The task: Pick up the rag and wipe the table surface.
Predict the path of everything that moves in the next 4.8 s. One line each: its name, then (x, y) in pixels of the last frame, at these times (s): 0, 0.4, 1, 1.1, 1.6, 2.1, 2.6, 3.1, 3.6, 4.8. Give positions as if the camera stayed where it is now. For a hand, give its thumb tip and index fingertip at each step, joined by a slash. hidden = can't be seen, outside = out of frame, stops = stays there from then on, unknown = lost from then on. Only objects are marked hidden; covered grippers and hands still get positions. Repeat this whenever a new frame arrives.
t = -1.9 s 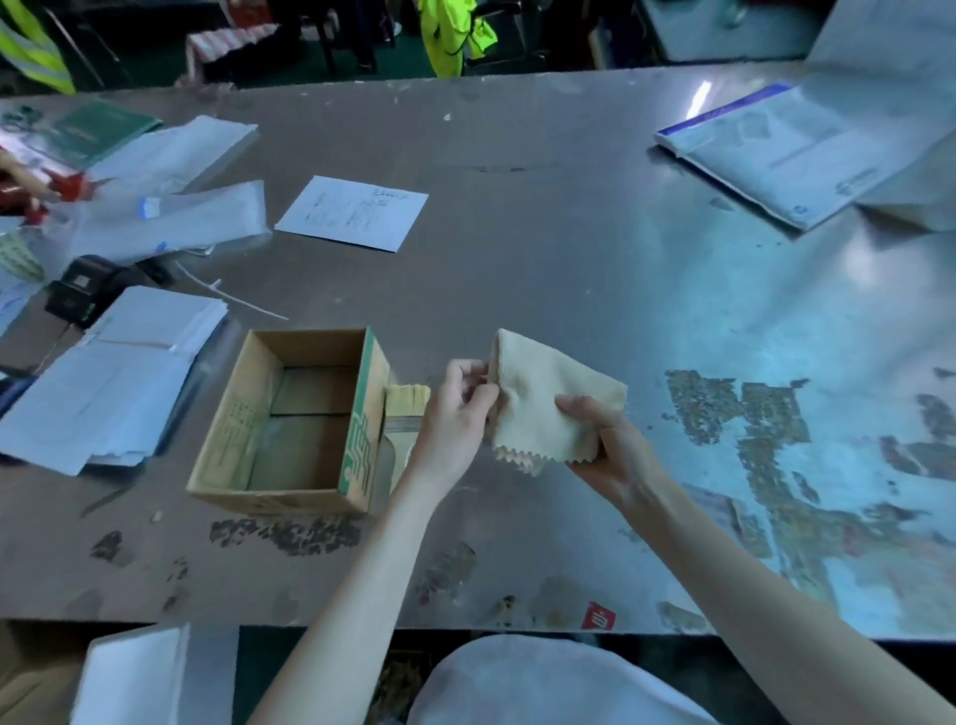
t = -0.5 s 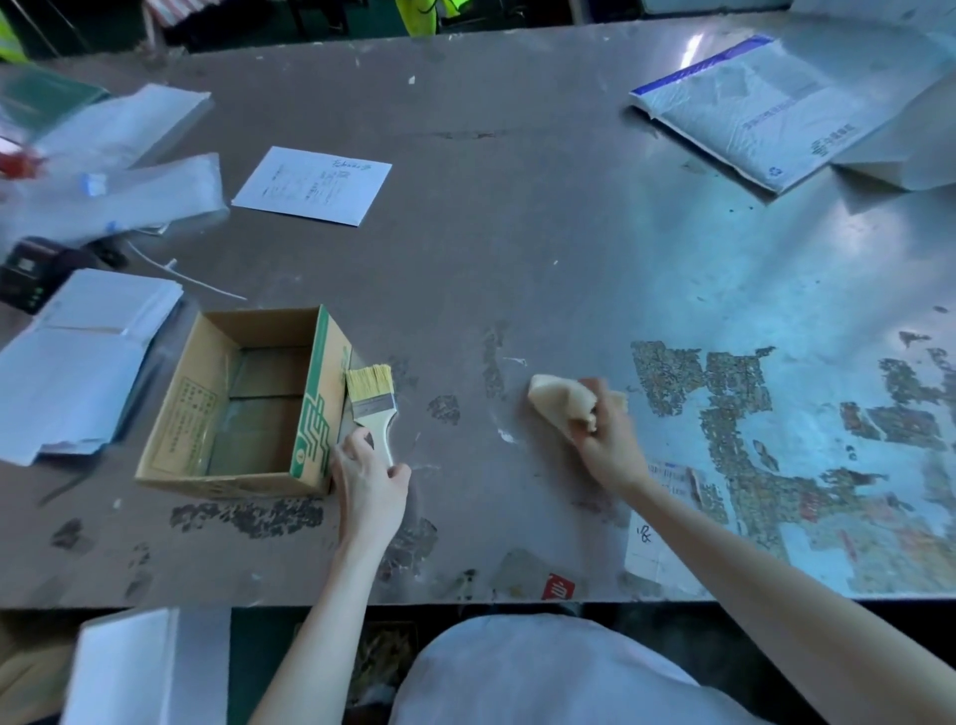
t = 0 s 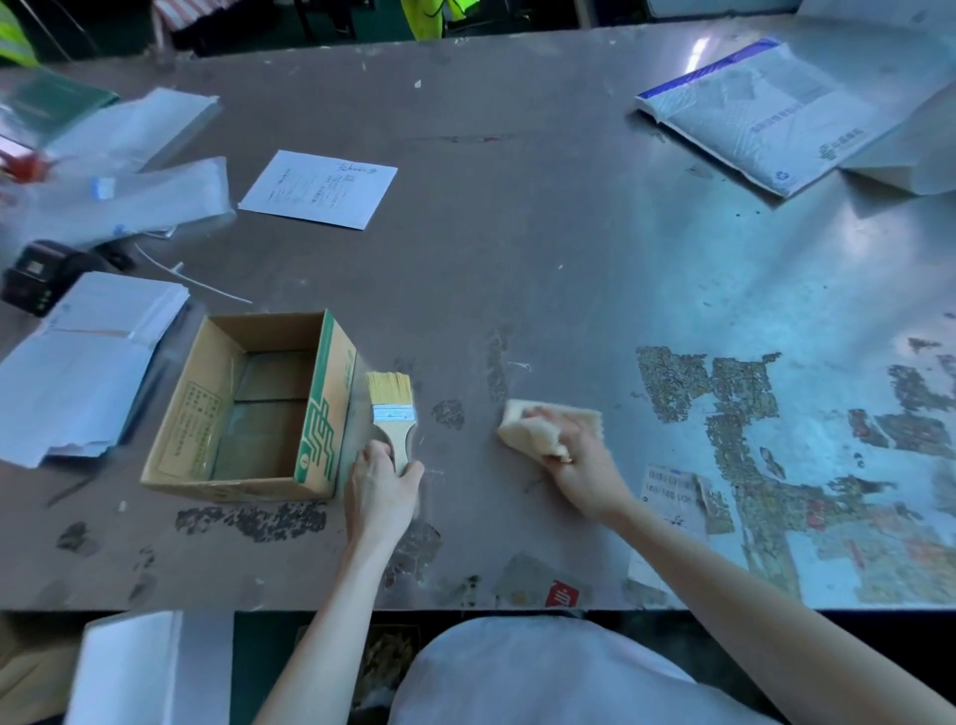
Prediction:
cream cloth rag: (542, 429) (611, 406) (569, 445) (610, 422) (536, 472) (585, 394) (572, 408) (507, 410) (599, 321) (495, 356)
paintbrush with yellow bristles: (394, 416) (404, 410) (402, 372) (409, 370) (416, 387) (396, 395) (402, 405) (376, 423) stops
left hand: (412, 461)/(393, 464) (419, 452)/(408, 469) (420, 416)/(419, 437) (427, 415)/(426, 435) (427, 430)/(424, 454) (412, 438)/(406, 466) (416, 447)/(406, 479) (393, 465)/(387, 494) (402, 470)/(394, 502) (400, 463)/(396, 492)
right hand: (551, 453)/(525, 421) (619, 427)/(595, 390) (581, 475)/(557, 428) (619, 451)/(601, 408) (543, 508)/(519, 463) (588, 422)/(579, 386) (582, 433)/(566, 394) (513, 439)/(499, 405) (601, 347)/(587, 316) (511, 377)/(493, 350)

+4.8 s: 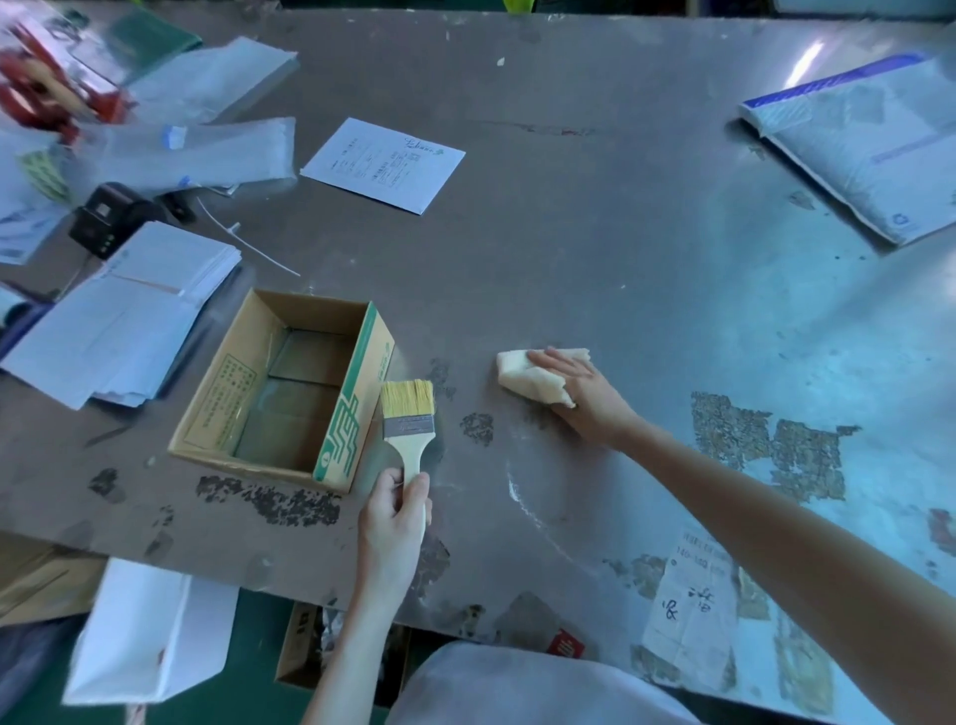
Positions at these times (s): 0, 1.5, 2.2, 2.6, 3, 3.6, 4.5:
cream cloth rag: (536, 374) (461, 416) (514, 426) (574, 433) (553, 459) (732, 477) (744, 482)
paintbrush with yellow bristles: (409, 428) (376, 433) (373, 441) (395, 443) (417, 457) (429, 469) (413, 458)
left hand: (421, 477)/(412, 506) (391, 488)/(386, 519) (387, 501)/(381, 533) (406, 503)/(397, 536) (422, 518)/(409, 555) (434, 530)/(418, 562) (416, 516)/(401, 551)
right hand: (550, 399)/(535, 367) (484, 442)/(454, 404) (520, 461)/(506, 417) (595, 461)/(574, 417) (564, 501)/(551, 447) (743, 512)/(760, 463) (747, 536)/(762, 482)

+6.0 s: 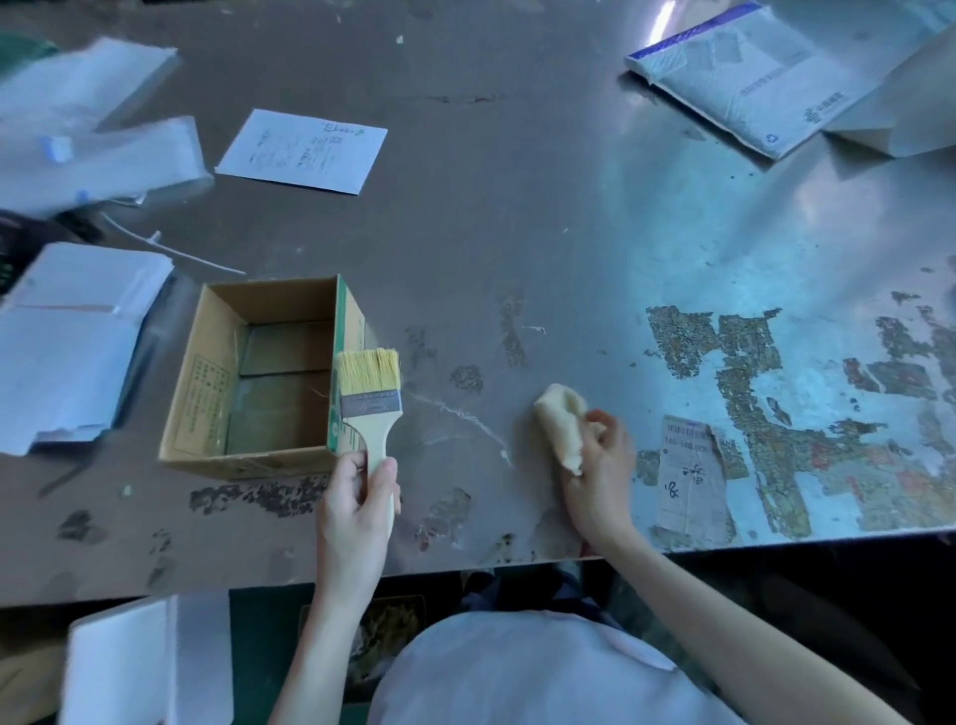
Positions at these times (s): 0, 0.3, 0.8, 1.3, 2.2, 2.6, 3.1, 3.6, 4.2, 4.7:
cream cloth rag: (563, 425) (515, 428) (531, 387) (402, 468) (440, 517) (548, 387) (400, 517) (431, 477) (454, 457) (348, 580)
paintbrush with yellow bristles: (370, 405) (351, 429) (333, 409) (286, 451) (347, 592) (282, 698) (298, 644) (218, 676) outside outside
left hand: (388, 462)/(390, 483) (371, 491)/(360, 524) (348, 476)/(339, 504) (315, 513)/(314, 547) (394, 640)/(412, 667) outside (347, 698)/outside (277, 723)/outside outside outside
right hand: (575, 459)/(571, 425) (520, 459)/(516, 437) (537, 417)/(529, 391) (416, 479)/(399, 458) (468, 541)/(441, 508) (565, 414)/(554, 397) (441, 548)/(415, 519) (453, 512)/(448, 488) (470, 485)/(471, 474) (389, 594)/(356, 574)

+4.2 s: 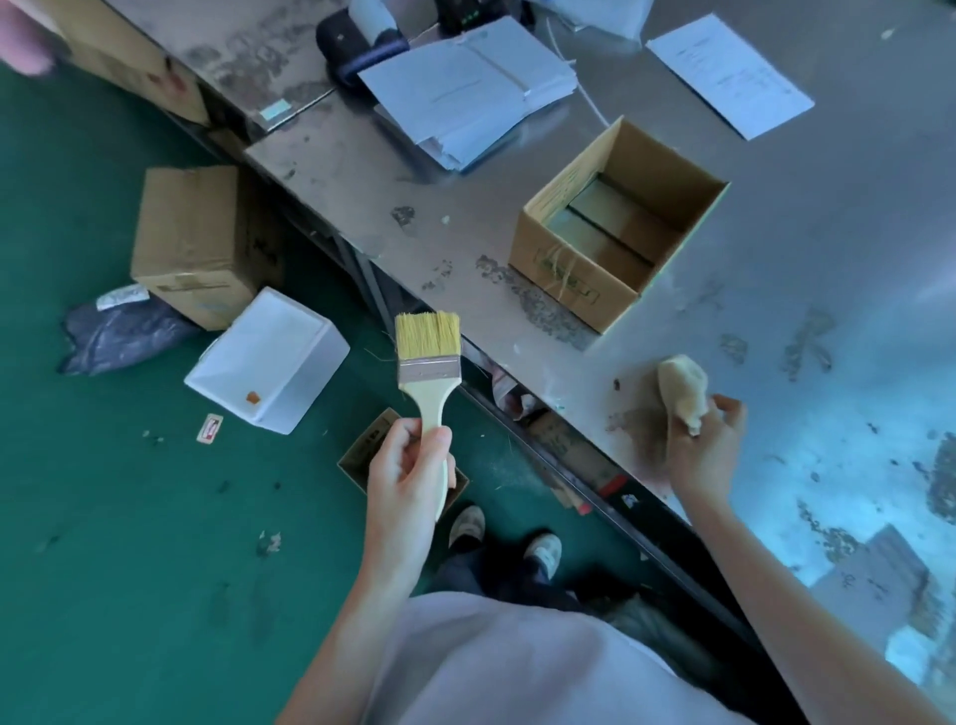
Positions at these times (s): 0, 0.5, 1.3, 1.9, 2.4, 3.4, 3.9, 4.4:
cream cloth rag: (684, 392) (538, 401) (559, 420) (559, 427) (700, 433) (791, 216) (615, 202) (628, 201)
paintbrush with yellow bristles: (429, 372) (391, 379) (360, 392) (400, 376) (543, 353) (619, 182) (579, 130) (593, 129)
left hand: (442, 431)/(445, 450) (409, 436)/(411, 459) (384, 442)/(391, 462) (418, 429)/(421, 454) (550, 413)/(551, 440) (611, 239)/(604, 266) (578, 185)/(576, 205) (590, 186)/(587, 204)
right hand: (684, 420)/(679, 416) (557, 436)/(548, 402) (582, 450)/(565, 407) (591, 468)/(566, 422) (719, 444)/(705, 430) (786, 209)/(788, 206) (628, 187)/(626, 201) (666, 176)/(698, 167)

